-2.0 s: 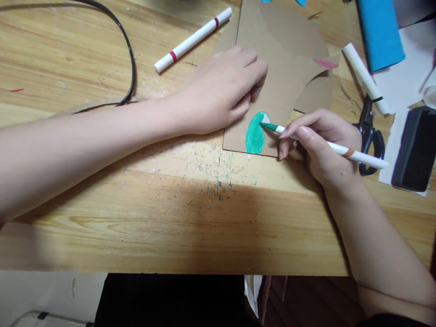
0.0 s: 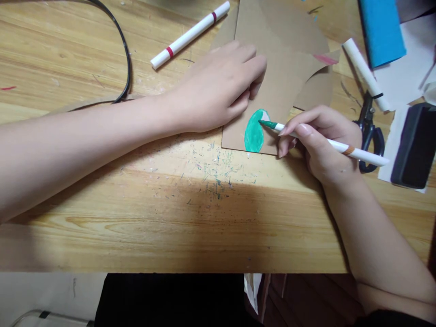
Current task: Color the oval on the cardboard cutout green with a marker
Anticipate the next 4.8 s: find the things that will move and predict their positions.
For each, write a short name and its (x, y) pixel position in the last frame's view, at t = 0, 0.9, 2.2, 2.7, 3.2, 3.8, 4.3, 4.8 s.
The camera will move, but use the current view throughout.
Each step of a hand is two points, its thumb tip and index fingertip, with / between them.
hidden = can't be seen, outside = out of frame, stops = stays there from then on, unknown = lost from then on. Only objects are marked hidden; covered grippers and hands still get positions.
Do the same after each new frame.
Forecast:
white marker with green tip: (324, 142) (324, 143) (313, 141) (312, 141) (324, 145) (327, 139) stops
left hand: (244, 93)/(252, 95) (241, 90)/(253, 87) (246, 94)/(251, 94) (244, 94)/(245, 92) (246, 91)/(253, 85) (243, 93)/(249, 97) stops

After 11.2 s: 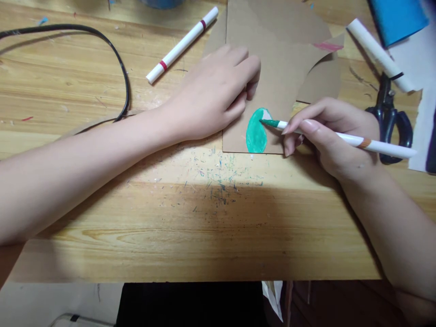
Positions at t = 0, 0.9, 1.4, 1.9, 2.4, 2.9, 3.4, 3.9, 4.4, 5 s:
white marker with green tip: (338, 137) (327, 138) (326, 137) (337, 136) (337, 135) (337, 135) (337, 136) stops

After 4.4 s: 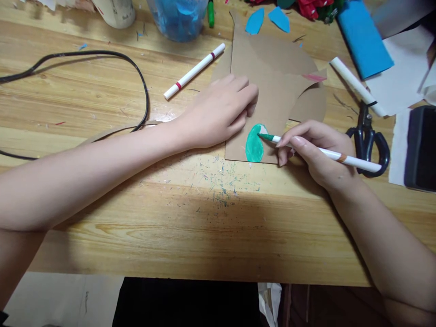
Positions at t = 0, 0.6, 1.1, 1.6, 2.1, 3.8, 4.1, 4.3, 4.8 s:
white marker with green tip: (320, 151) (319, 153) (318, 153) (317, 153) (313, 153) hidden (303, 150) (317, 153) (320, 151)
left hand: (244, 113)/(253, 116) (242, 112)/(249, 111) (243, 111)/(250, 110) (242, 111)/(249, 104) (245, 112)/(250, 104) unknown

